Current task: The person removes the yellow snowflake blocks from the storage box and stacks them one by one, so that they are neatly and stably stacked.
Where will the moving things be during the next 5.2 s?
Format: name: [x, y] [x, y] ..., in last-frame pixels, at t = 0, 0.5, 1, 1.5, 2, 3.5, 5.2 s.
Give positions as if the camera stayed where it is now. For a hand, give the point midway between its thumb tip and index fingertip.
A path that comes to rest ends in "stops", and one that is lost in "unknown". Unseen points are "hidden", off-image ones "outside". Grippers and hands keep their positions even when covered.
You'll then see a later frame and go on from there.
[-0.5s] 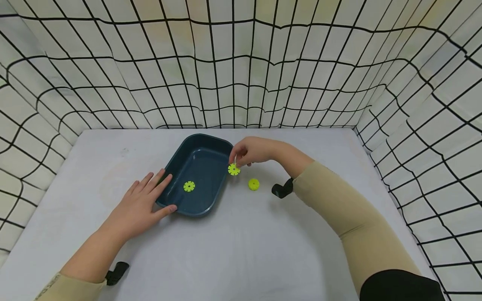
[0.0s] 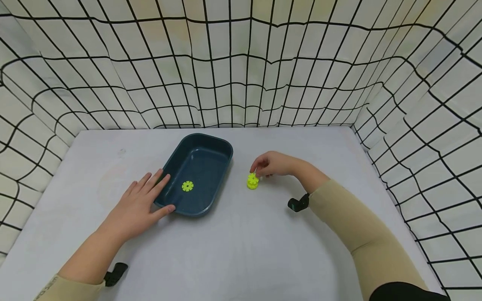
right hand: [245, 175] [245, 177] [245, 179] [243, 180] [240, 171] [180, 184] [185, 189]

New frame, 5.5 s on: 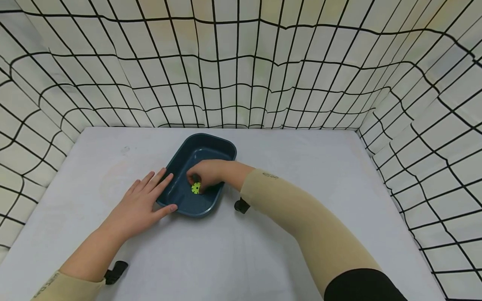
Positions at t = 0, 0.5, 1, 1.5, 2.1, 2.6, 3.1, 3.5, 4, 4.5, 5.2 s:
yellow snowflake block: [196, 188] [196, 188] [194, 180] [203, 166] [241, 166] [258, 178] [257, 180] stops
right hand: [187, 189] [186, 188] [185, 179] [195, 166] [233, 164] [249, 177] [249, 179] [248, 181] [247, 181] [246, 185] [244, 186]

